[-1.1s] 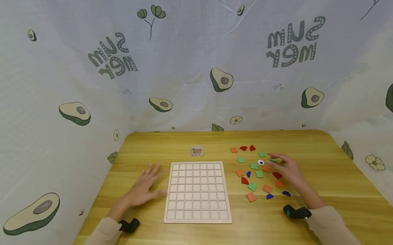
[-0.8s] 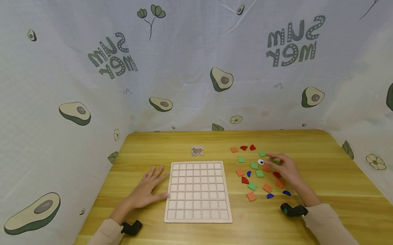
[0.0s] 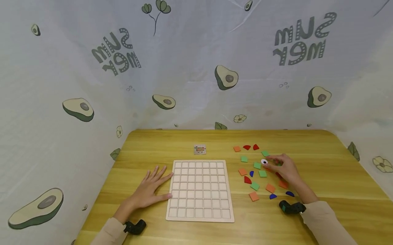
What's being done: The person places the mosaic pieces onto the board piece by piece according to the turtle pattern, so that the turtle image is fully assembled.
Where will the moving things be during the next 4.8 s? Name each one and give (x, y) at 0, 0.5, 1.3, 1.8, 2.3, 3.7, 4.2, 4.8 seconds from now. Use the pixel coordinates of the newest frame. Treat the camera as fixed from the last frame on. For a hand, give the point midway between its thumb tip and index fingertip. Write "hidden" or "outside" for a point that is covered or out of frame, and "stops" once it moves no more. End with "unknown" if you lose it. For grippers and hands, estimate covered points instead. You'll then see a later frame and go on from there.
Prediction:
white round eye piece: (265, 162) (265, 162) (264, 162) (266, 160) (259, 157) (207, 162) (196, 165) (182, 167)
right hand: (274, 163) (273, 164) (273, 165) (275, 162) (268, 160) (214, 164) (203, 167) (188, 169)

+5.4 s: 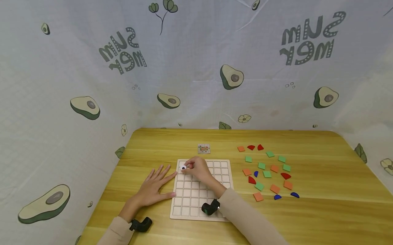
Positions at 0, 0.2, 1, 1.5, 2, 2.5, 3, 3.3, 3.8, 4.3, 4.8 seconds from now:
right hand: (190, 169) (189, 170) (188, 172) (191, 168) (210, 160) (236, 152) (252, 146) (257, 145) (262, 146) stops

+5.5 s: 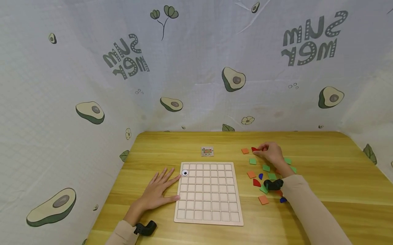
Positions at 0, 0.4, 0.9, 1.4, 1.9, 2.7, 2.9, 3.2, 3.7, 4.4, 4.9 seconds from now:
red quarter-circle piece: (254, 149) (254, 149) (254, 149) (254, 149) (253, 146) (231, 152) (224, 156) (216, 159) (204, 165) (193, 171) (192, 172)
right hand: (264, 152) (262, 149) (262, 150) (262, 150) (261, 148) (238, 154) (231, 157) (221, 162) (209, 168) (198, 173) (196, 174)

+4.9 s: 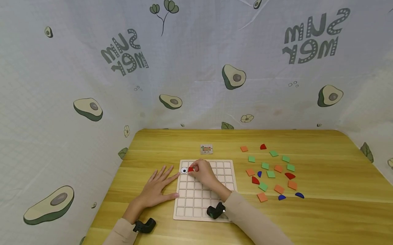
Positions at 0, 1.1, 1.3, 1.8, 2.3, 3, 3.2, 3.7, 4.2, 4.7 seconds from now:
right hand: (196, 171) (202, 168) (206, 167) (227, 164) (247, 159) (261, 157) (261, 158) (261, 160) stops

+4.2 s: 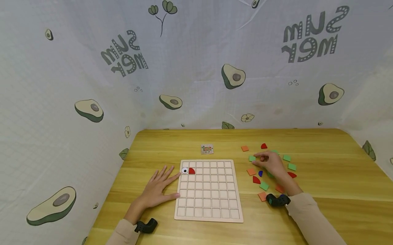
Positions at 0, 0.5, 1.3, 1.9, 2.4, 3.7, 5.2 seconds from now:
green square piece: (252, 159) (252, 159) (249, 157) (234, 161) (219, 166) (191, 175) (185, 177)
right hand: (261, 160) (262, 162) (258, 158) (244, 164) (228, 168) (199, 177) (191, 179)

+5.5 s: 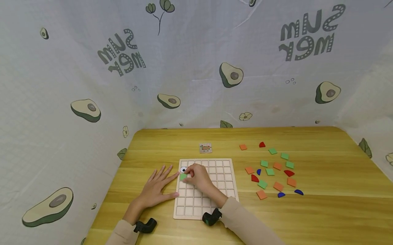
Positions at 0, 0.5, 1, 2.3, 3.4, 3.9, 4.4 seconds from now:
right hand: (190, 178) (192, 175) (209, 166) (258, 159) (274, 165) stops

